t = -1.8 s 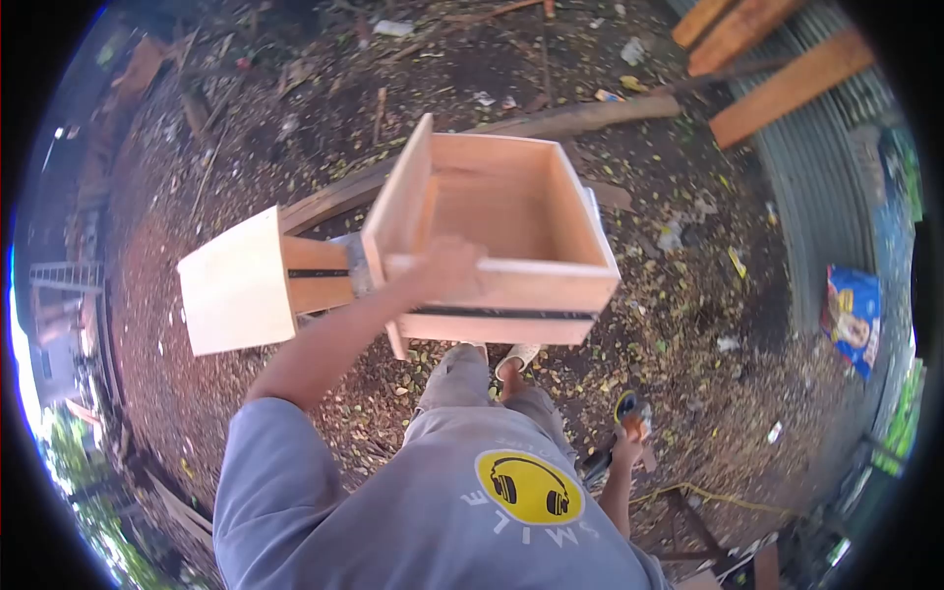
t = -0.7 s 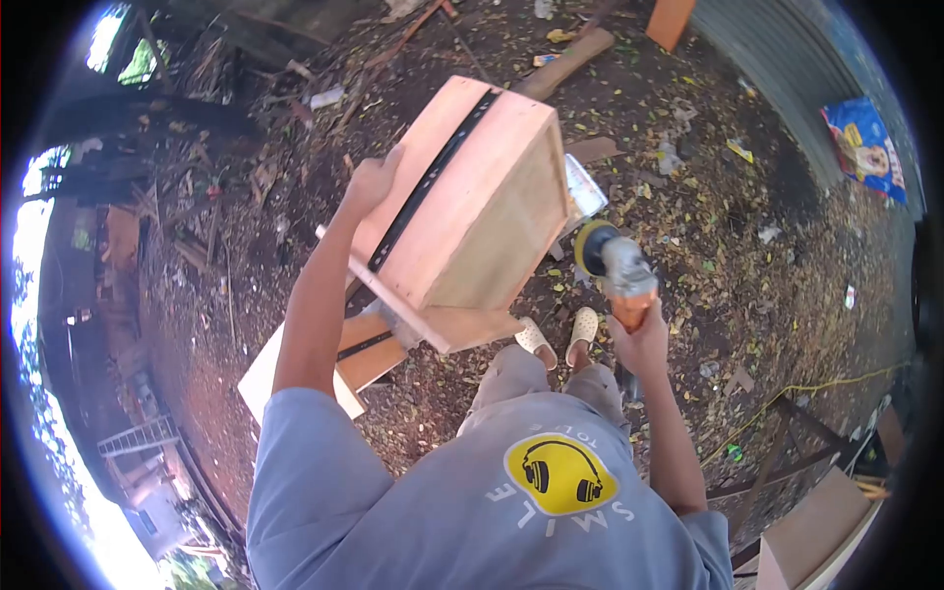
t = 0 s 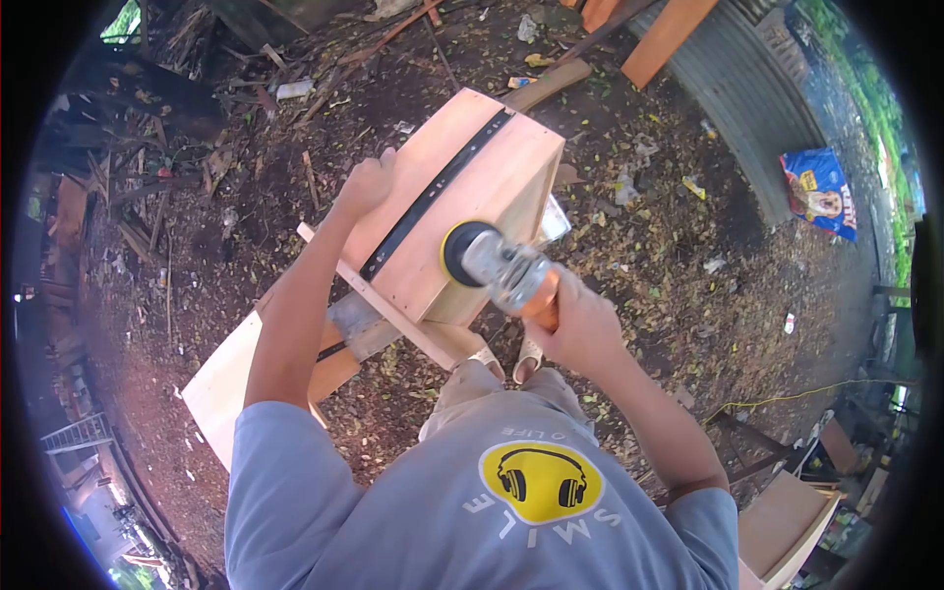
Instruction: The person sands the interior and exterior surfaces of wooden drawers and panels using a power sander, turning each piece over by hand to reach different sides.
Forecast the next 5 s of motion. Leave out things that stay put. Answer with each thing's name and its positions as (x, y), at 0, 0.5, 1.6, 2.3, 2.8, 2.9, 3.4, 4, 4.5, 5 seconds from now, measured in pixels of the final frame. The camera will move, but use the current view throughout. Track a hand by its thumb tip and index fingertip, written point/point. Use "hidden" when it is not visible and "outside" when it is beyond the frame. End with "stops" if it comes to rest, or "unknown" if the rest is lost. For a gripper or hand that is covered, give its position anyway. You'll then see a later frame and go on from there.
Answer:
wooden drawer with black slide rails: (443, 221) (437, 220) (404, 226) (411, 227) (415, 229) (416, 228) (413, 228) (407, 226) (405, 211) (465, 215)
orange and grey power sander: (519, 283) (617, 182) (547, 261) (497, 317) (539, 259) (538, 260) (539, 229) (540, 256) (548, 321) (612, 321)
left hand: (391, 149)/(378, 170) (387, 141)/(374, 167) (341, 118)/(334, 142) (344, 120)/(338, 146) (351, 121)/(343, 148) (351, 121)/(343, 147) (349, 122)/(345, 147) (345, 118)/(338, 142) (348, 112)/(334, 128) (440, 152)/(401, 172)
right hand: (534, 318)/(554, 270) (604, 186)/(612, 181) (545, 255)/(541, 260) (498, 305)/(493, 309) (536, 251)/(535, 255) (536, 252)/(534, 256) (529, 228)/(532, 228) (532, 254)/(536, 261) (536, 333)/(553, 323) (597, 332)/(601, 327)

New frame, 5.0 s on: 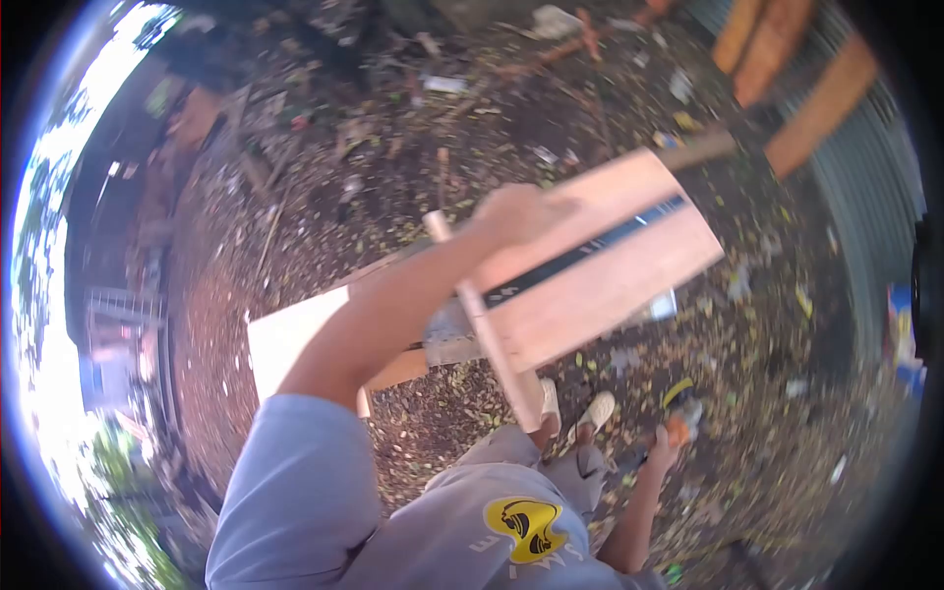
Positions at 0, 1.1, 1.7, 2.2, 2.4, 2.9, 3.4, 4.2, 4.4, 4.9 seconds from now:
wooden drawer with black slide rails: (578, 273) (524, 336) (526, 326) (509, 314) (506, 320) (514, 325) (517, 324) (512, 327) (511, 317) (511, 317)
orange and grey power sander: (679, 422) (701, 452) (692, 363) (683, 283) (664, 265) (627, 313) (631, 348) (596, 293) (528, 352) (450, 383)
left hand: (571, 207)/(528, 212) (423, 335)/(440, 354) (425, 323)/(439, 334) (447, 342)/(422, 341) (468, 383)/(454, 398) (526, 385)/(532, 390) (525, 384)/(537, 389) (526, 384)/(530, 392) (537, 426)/(543, 433) (487, 488)/(492, 494)
right hand: (660, 428)/(667, 423) (667, 395)/(680, 385) (641, 356)/(658, 341) (671, 306)/(682, 284) (667, 287)/(672, 255) (645, 325)/(638, 297) (655, 347)/(641, 321) (598, 311)/(603, 283) (533, 367)/(538, 343) (456, 396)/(465, 371)

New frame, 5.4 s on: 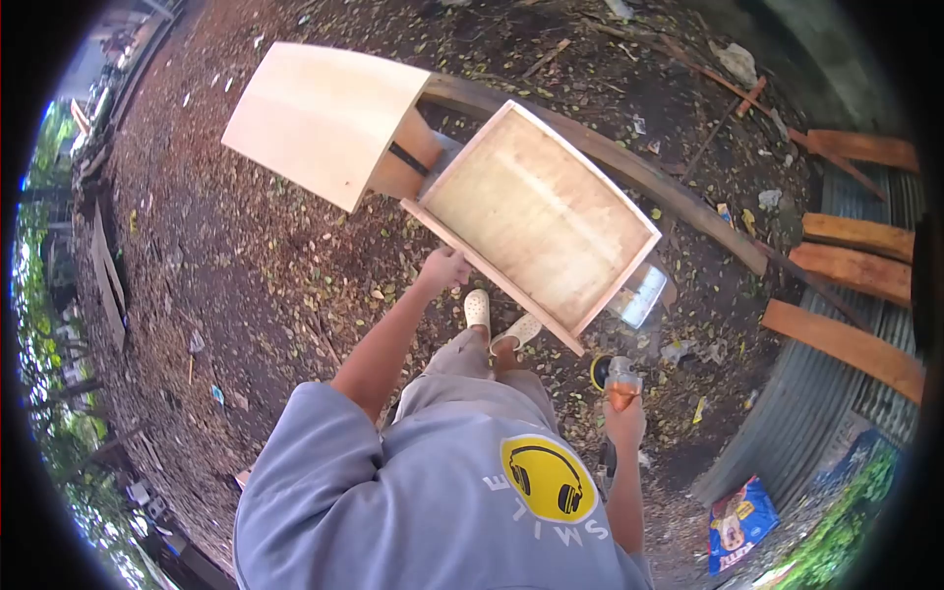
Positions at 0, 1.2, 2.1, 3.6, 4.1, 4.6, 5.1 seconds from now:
orange and grey power sander: (621, 392) (632, 429) (440, 198) (516, 114) (552, 104) (649, 190) (678, 353)
left hand: (464, 253)/(465, 261) (431, 196)/(416, 191) (417, 218)/(424, 228) (418, 219)/(422, 228) (417, 224)/(418, 229) (459, 180)/(451, 171) (445, 160)/(451, 176)
right hand: (607, 404)/(633, 391) (621, 422)/(630, 429) (458, 215)/(459, 182) (511, 133)/(529, 119) (543, 109)/(557, 114) (642, 200)/(651, 203) (670, 341)/(678, 357)

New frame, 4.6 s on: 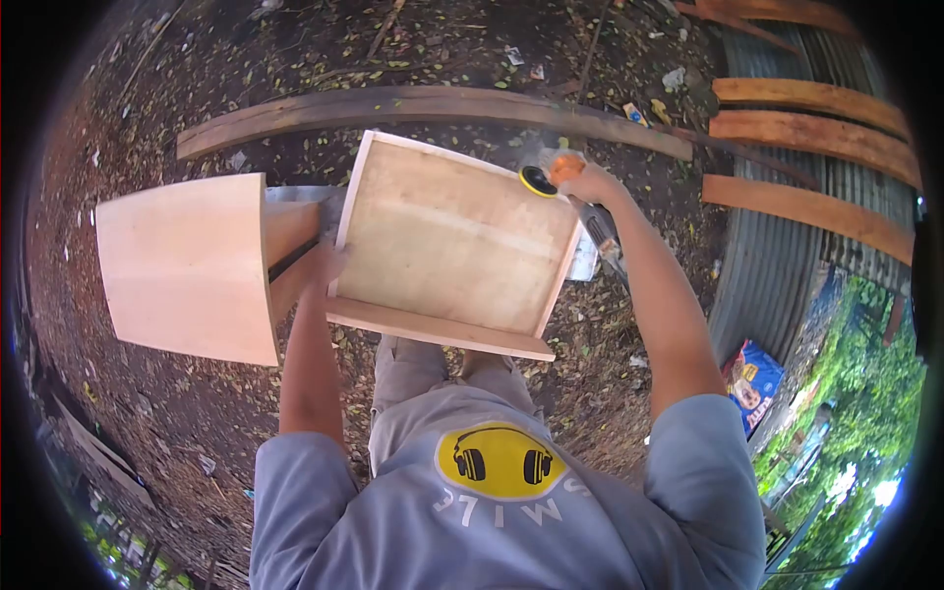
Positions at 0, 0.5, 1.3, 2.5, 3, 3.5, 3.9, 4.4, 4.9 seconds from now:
wooden drawer with black slide rails: (450, 248) (453, 246) (524, 263) (642, 292) (623, 302) (617, 300) (620, 299) stops
orange and grey power sander: (568, 177) (641, 307) (619, 408) (619, 418) (697, 406) (621, 413) (691, 366) (706, 371) (716, 362)
left hand: (354, 248)/(340, 236) (328, 225)/(342, 233) (428, 212)/(407, 228) (698, 244)/(654, 212) (668, 246)/(626, 224) (665, 236)/(618, 223) stops
right hand: (564, 196)/(574, 189) (630, 301)/(641, 307) (618, 408)/(612, 410) (622, 417)/(616, 418) (681, 424)/(697, 410) (616, 444)/(652, 407) (677, 393)/(709, 370) (693, 392)/(715, 375) (700, 384)/(720, 373)

